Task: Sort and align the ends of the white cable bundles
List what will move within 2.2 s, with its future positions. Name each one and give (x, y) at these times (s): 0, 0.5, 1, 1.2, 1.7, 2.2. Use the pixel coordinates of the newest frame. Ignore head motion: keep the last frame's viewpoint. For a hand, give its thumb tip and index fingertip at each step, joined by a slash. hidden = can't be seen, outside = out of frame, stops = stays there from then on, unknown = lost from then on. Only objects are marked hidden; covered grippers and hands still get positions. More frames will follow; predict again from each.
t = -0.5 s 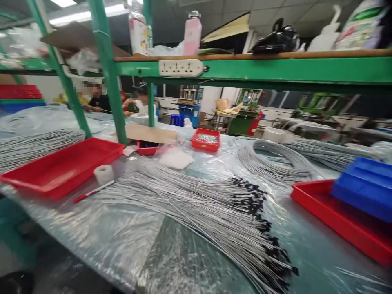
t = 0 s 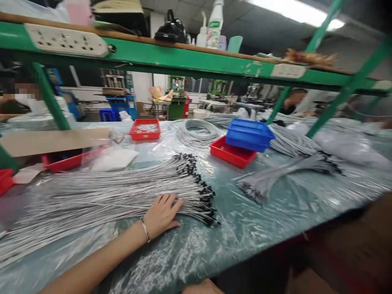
small bunch of white cables with black tips: hidden hidden (199, 256) (201, 254) (183, 259) (181, 258)
left hand: (177, 220)/(182, 201) (188, 198)/(186, 204) (196, 254)/(180, 260) (198, 253)/(187, 260) (200, 209)/(197, 209) (205, 206)/(198, 212)

